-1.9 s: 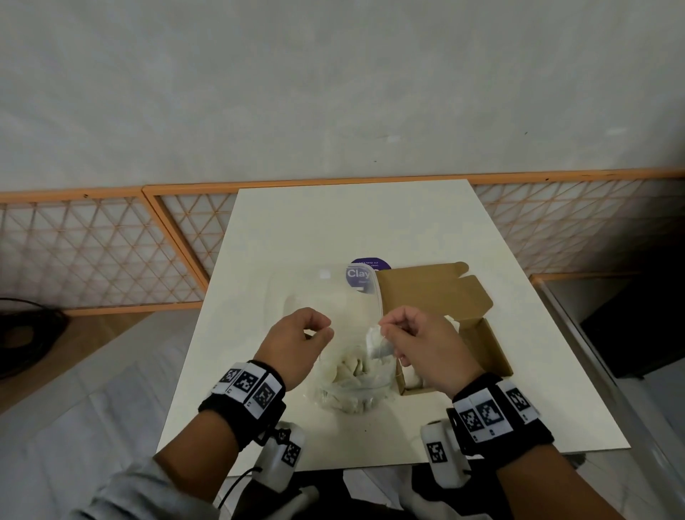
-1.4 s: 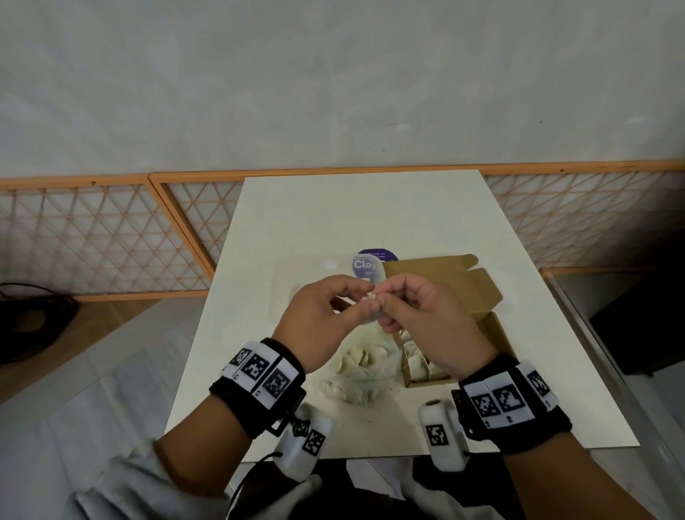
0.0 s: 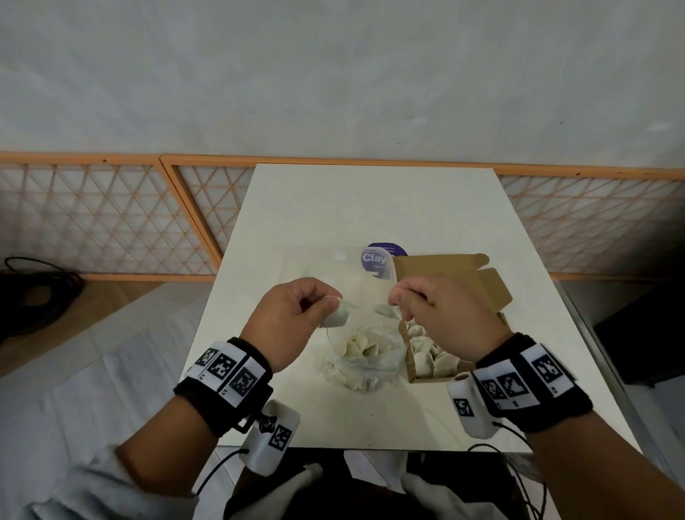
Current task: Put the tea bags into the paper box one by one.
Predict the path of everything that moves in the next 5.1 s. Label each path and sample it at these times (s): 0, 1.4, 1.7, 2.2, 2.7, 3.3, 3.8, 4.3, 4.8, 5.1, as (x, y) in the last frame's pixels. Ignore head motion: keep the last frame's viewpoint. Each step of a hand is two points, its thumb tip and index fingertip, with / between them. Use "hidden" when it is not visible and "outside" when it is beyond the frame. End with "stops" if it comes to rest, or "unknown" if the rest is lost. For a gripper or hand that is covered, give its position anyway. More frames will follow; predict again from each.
white tea bag: (336, 315) (393, 347) (385, 344) (382, 329) (350, 321) (328, 328) (349, 337) (379, 330) (375, 320) (369, 304)
left hand: (333, 299)/(340, 301) (395, 329)/(404, 329) (392, 332)/(402, 332) (374, 305)/(382, 303) (343, 300)/(353, 300) (313, 307)/(324, 310) (342, 312)/(351, 314) (371, 306)/(380, 306) (363, 297)/(371, 296) (364, 281)/(372, 276)
right hand: (397, 291)/(391, 306) (423, 255)/(418, 248) (381, 294)/(393, 319) (388, 300)/(385, 315) (383, 310)/(378, 325) (366, 334)/(368, 343) (392, 302)/(393, 306) (402, 283)/(399, 297) (408, 278)/(398, 280) (389, 293)/(380, 302)

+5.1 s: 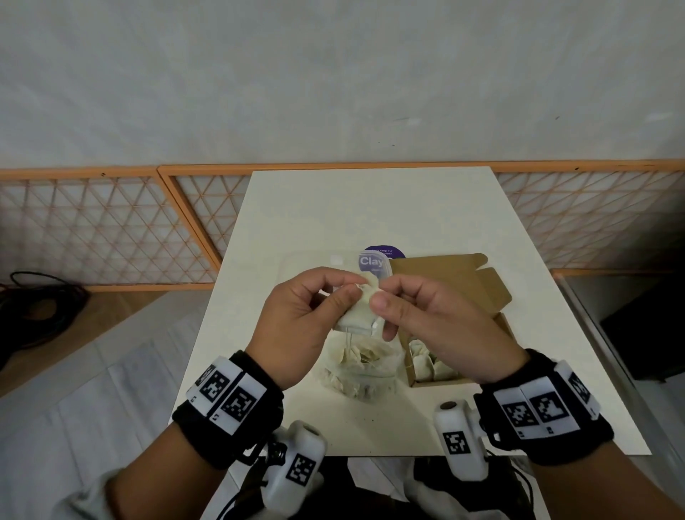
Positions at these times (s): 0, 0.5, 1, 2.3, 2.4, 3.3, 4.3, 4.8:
white tea bag: (360, 311) (365, 311) (443, 284) hidden hidden (469, 348) stops
white tea bag: hidden hidden hidden hidden hidden (373, 336) (371, 324) (313, 331)
left hand: (354, 288)/(362, 283) (361, 287)/(369, 279) (367, 301)/(369, 293) (365, 357)/(366, 345) (373, 360)/(374, 337) (356, 326)/(366, 329) (367, 309)/(362, 316) (303, 312)/(308, 319)
right hand: (379, 300)/(371, 308) (368, 304)/(379, 318) (449, 283)/(458, 296) (434, 328)/(434, 326) (401, 338)/(401, 341) (368, 339)/(374, 346) (386, 310)/(381, 324) (372, 351)/(380, 349)

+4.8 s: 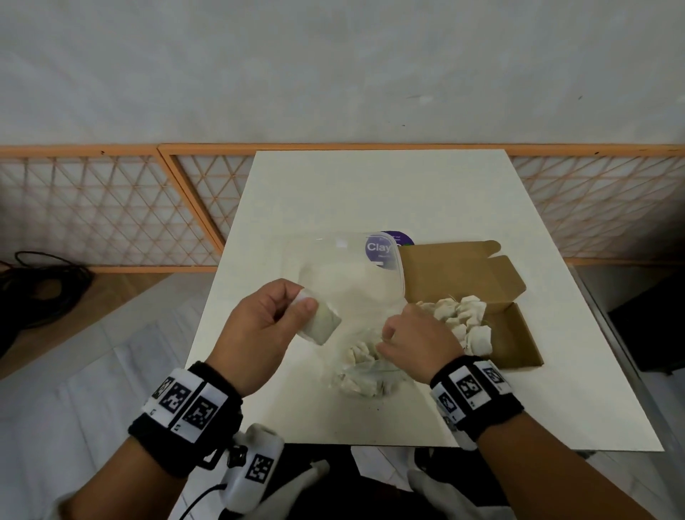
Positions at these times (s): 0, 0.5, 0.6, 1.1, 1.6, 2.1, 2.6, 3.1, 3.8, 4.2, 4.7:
white tea bag: (318, 319) (320, 329) (318, 331) (374, 349) (402, 349) (398, 344) (385, 310) (374, 312) (361, 288) (350, 303) (340, 317)
left hand: (307, 300)/(313, 308) (314, 312)/(315, 320) (318, 314)/(317, 324) (378, 339)/(375, 336) (400, 333)/(399, 338) (398, 328)/(393, 330) (392, 306)/(389, 309) (381, 292)/(363, 293) (361, 275)/(348, 263) (345, 289)/(343, 289) (335, 301)/(334, 308)
right hand: (379, 340)/(386, 338) (390, 329)/(398, 345) (391, 318)/(401, 333) (403, 274)/(400, 287) (418, 264)/(420, 274) (411, 292)/(399, 296) (403, 289)/(399, 300) (395, 290)/(384, 287) (383, 289)/(378, 305) (367, 356)/(402, 368) (389, 299)/(395, 319)

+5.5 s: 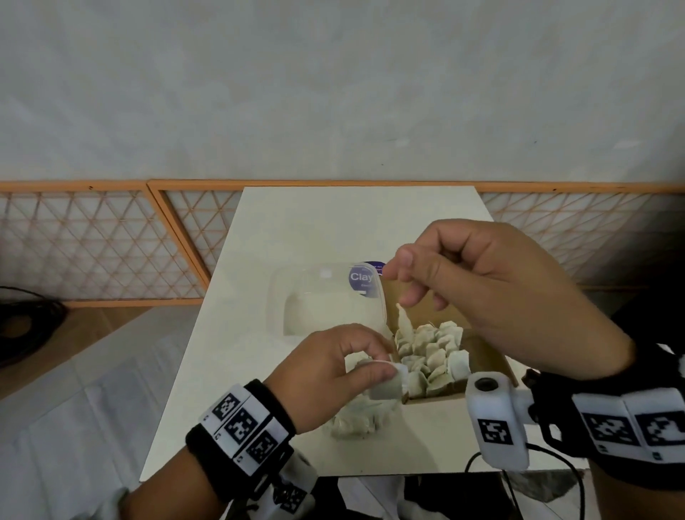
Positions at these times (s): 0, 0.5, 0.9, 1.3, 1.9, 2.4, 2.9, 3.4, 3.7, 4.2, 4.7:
white tea bag: (387, 382) (417, 373) (420, 389) (416, 381) (388, 350) (389, 328) (409, 311) (477, 323) (475, 360) (451, 358) (456, 358)
left hand: (392, 366)/(386, 369) (410, 360)/(409, 365) (408, 372)/(408, 379) (404, 370)/(401, 374) (378, 336)/(379, 339) (371, 318)/(373, 313) (379, 303)/(381, 303) (376, 337)/(376, 336) (356, 372)/(354, 374) (346, 376)/(343, 375) (344, 388)/(339, 383)
right hand: (408, 254)/(407, 282) (438, 234)/(427, 262) (430, 241)/(427, 249) (387, 314)/(375, 316) (384, 317)/(388, 345) (383, 330)/(401, 356) (396, 324)/(381, 329) (464, 331)/(466, 339) (481, 370)/(491, 379) (446, 358)/(451, 352) (344, 386)/(359, 391)

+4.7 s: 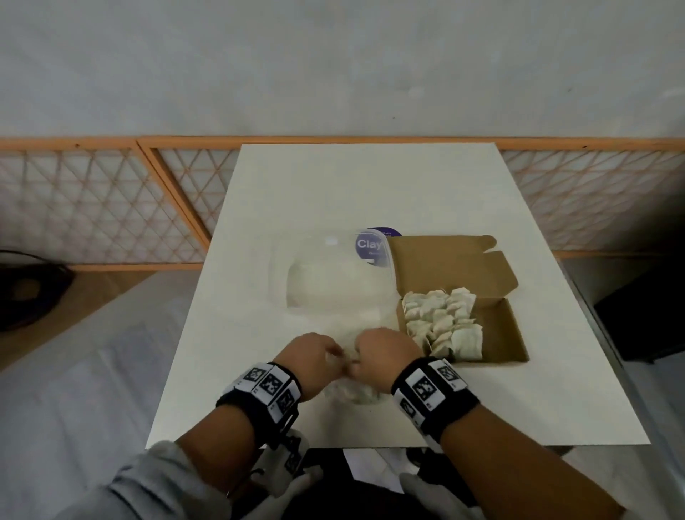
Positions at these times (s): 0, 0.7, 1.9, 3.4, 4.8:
white tea bag: hidden (368, 319) (358, 299) (367, 282) (375, 306)
left hand: (350, 363)/(344, 356) (347, 356)/(343, 333) (350, 293)/(348, 293) (368, 285)/(365, 290) (383, 310)/(377, 296)
right hand: (350, 360)/(365, 364) (373, 322)/(388, 334) (376, 302)/(364, 295) (373, 277)/(373, 293) (436, 286)/(438, 291)

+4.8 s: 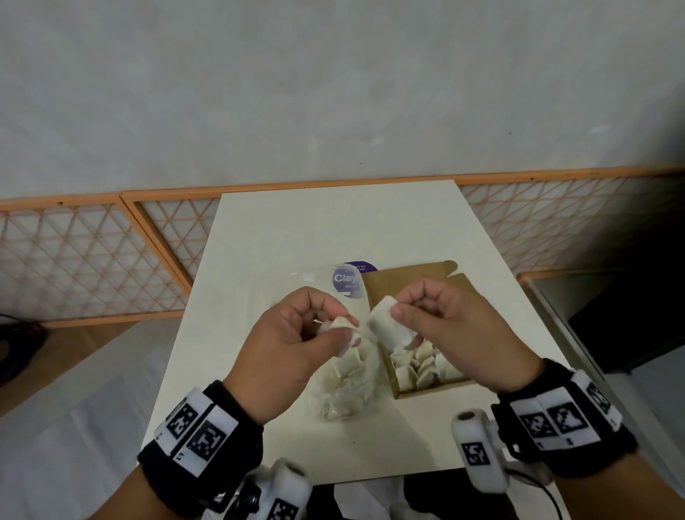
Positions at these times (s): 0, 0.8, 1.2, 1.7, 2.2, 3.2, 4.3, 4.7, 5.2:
white tea bag: (341, 331) (376, 319) (421, 315) (456, 354) (449, 364) hidden hidden hidden hidden
white tea bag: hidden hidden hidden hidden hidden (342, 340) (317, 304) (339, 312) (335, 296)
left hand: (349, 335)/(343, 323) (378, 330)/(373, 317) (397, 324)/(391, 317) (344, 366)/(338, 372) (344, 374)/(335, 376) (355, 336)/(350, 339) (309, 286)/(313, 293) (334, 286)/(337, 281) (316, 287)/(331, 281)
right hand: (396, 310)/(398, 314) (377, 340)/(374, 298) (423, 323)/(424, 322) (465, 358)/(471, 359) (451, 367)/(453, 361) (359, 341)/(363, 311) (360, 319)/(357, 314) (344, 283)/(332, 310) (362, 306)/(349, 299)

